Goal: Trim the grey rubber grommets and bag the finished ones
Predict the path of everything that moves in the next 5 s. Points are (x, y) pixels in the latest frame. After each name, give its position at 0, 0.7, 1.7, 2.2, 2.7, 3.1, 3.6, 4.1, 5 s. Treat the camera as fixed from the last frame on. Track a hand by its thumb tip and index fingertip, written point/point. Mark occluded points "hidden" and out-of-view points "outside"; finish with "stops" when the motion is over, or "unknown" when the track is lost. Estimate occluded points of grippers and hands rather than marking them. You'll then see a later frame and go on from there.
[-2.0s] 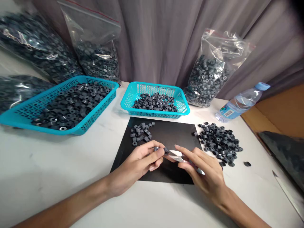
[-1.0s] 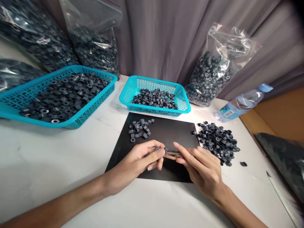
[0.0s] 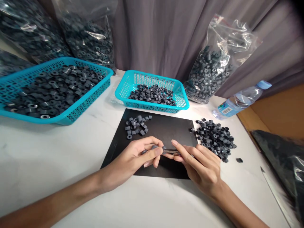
pink-handled thread snips: (173, 152) (174, 153) (185, 147) (176, 140) hidden hidden hidden hidden (170, 136)
handful of grey rubber grommets: (152, 148) (153, 148) (153, 149) (146, 154) (118, 123) (123, 127) (127, 132) (132, 139) (134, 134)
grey rubber grommet: (164, 149) (164, 149) (164, 150) (155, 150) hidden hidden hidden hidden hidden
grey rubber grommet: hidden hidden hidden hidden hidden (143, 118) (132, 126) (138, 126) (154, 127)
left hand: (163, 148)/(165, 153) (164, 147)/(164, 153) (164, 148)/(163, 156) (154, 144)/(150, 151) (129, 110)/(124, 119) (131, 116)/(130, 124) (141, 120)/(137, 135) (143, 122)/(145, 134) (145, 129)/(148, 138)
right hand: (180, 155)/(177, 142) (181, 157)/(177, 142) (189, 150)/(187, 138) (178, 144)/(175, 133) (156, 129)/(148, 116) (148, 121)/(147, 122) (144, 128)/(144, 132) (147, 130)/(147, 133) (148, 134)/(149, 138)

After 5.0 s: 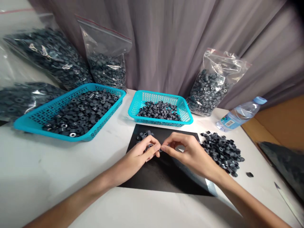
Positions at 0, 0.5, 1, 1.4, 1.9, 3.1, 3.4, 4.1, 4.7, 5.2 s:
pink-handled thread snips: (181, 149) (184, 152) (186, 153) (190, 156) (185, 165) (183, 167) (183, 168) (184, 168) stops
handful of grey rubber grommets: (149, 148) hidden hidden hidden (161, 160) (161, 163) (162, 163) (162, 163) (163, 162) (161, 161)
grey rubber grommet: hidden (163, 148) (166, 149) (169, 154) (172, 160) (173, 164) (173, 164) (175, 164) stops
left hand: (159, 143)/(161, 151) (161, 145)/(162, 150) (165, 149)/(165, 150) (169, 153)/(171, 155) (173, 159)/(172, 163) (176, 163)/(174, 167) (175, 163)/(174, 168) (175, 162)/(175, 167) (175, 163)/(174, 166) (174, 160)/(179, 162)
right hand: (162, 147)/(162, 151) (171, 144)/(166, 141) (192, 157)/(193, 159) (194, 162)/(190, 159) (189, 171)/(186, 154) (188, 173)/(185, 157) (188, 174)/(185, 157) (190, 174)/(187, 157) (192, 176)/(188, 157) (192, 174)/(188, 156)

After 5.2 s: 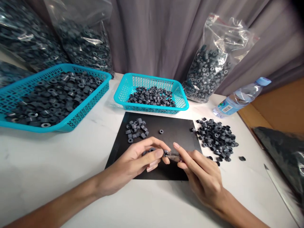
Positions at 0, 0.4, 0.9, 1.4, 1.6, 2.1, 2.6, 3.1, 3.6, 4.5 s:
grey rubber grommet: (165, 153) (165, 152) (164, 153) (164, 155) (164, 155) (164, 155) (165, 155) (166, 157) stops
left hand: (164, 150)/(169, 152) (164, 146)/(168, 150) (164, 149)/(166, 151) (164, 150)/(165, 153) (164, 151)/(165, 154) (163, 149)/(165, 155) (164, 149)/(165, 156) (165, 150)/(168, 160) (166, 151)/(170, 162) (167, 152)/(171, 163)

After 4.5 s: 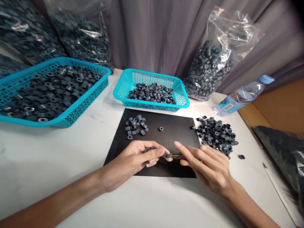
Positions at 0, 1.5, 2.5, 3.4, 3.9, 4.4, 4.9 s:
pink-handled thread snips: (178, 156) (184, 149) (178, 155) (184, 135) (181, 139) hidden hidden
grey rubber grommet: (166, 156) (166, 155) (166, 156) (158, 152) hidden hidden hidden
left hand: (166, 149)/(170, 160) (167, 149)/(171, 158) (167, 150)/(170, 160) (159, 142)/(162, 153) (154, 138)/(154, 150) (148, 132)/(150, 149) (153, 138)/(159, 142)
right hand: (185, 158)/(179, 145) (191, 152)/(186, 139) (184, 157)/(179, 145) (189, 142)/(185, 126) (176, 144)/(176, 127) (161, 132)/(157, 131) (155, 136)/(154, 143)

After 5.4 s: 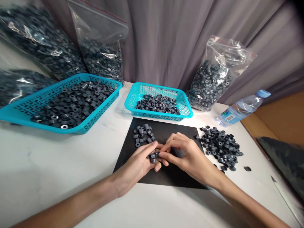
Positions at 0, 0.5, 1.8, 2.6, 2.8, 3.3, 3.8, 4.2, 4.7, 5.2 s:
handful of grey rubber grommets: (153, 156) (153, 156) (150, 148) (151, 151) (152, 156) (152, 169) (152, 159) (153, 155) (155, 154) (154, 152)
grey rubber grommet: hidden hidden hidden hidden hidden (150, 140) (162, 140) (163, 146) (166, 139) (169, 141)
left hand: (159, 142)/(169, 149) (163, 145)/(169, 146) (162, 146)/(165, 146) (156, 142)/(161, 145) (161, 144)/(164, 154) (164, 162)/(160, 172) (162, 146)/(164, 155) (161, 142)/(162, 150) (164, 143)/(167, 150) (159, 140)/(166, 146)
right hand: (161, 154)/(163, 158) (171, 148)/(169, 151) (168, 134)/(165, 133) (164, 154)/(156, 149) (169, 135)/(163, 135) (154, 140)/(153, 138) (166, 141)/(167, 141) (165, 145)/(164, 147) (168, 137)/(167, 143) (169, 139)/(169, 143)

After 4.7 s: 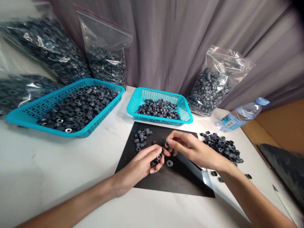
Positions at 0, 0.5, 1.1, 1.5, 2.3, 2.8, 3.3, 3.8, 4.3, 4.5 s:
handful of grey rubber grommets: (156, 160) (155, 157) (155, 152) (155, 152) (155, 156) (154, 153) (154, 159) stops
grey rubber grommet: (170, 163) (170, 163) (170, 163) (170, 163) (170, 163) (170, 163) (170, 163) (170, 163) (170, 209) (173, 164)
grey rubber grommet: (167, 145) (170, 147) (169, 147) (174, 144) (159, 149) (159, 142) (155, 142) stops
left hand: (164, 148)/(168, 155) (160, 145)/(167, 152) (164, 151)/(168, 148) (164, 153)/(169, 147) (160, 152)/(165, 148) (158, 143)/(164, 143) (162, 150)/(167, 152) (161, 152)/(163, 161) (162, 145)/(160, 162) (164, 147)/(164, 166)
right hand: (169, 143)/(168, 149) (170, 145)/(169, 149) (170, 144)/(171, 147) (177, 143)/(176, 146) (164, 149)/(164, 152) (161, 146)/(162, 144) (163, 154)/(163, 151) (180, 158)/(176, 159) (176, 212)/(167, 218) (176, 167)/(173, 165)

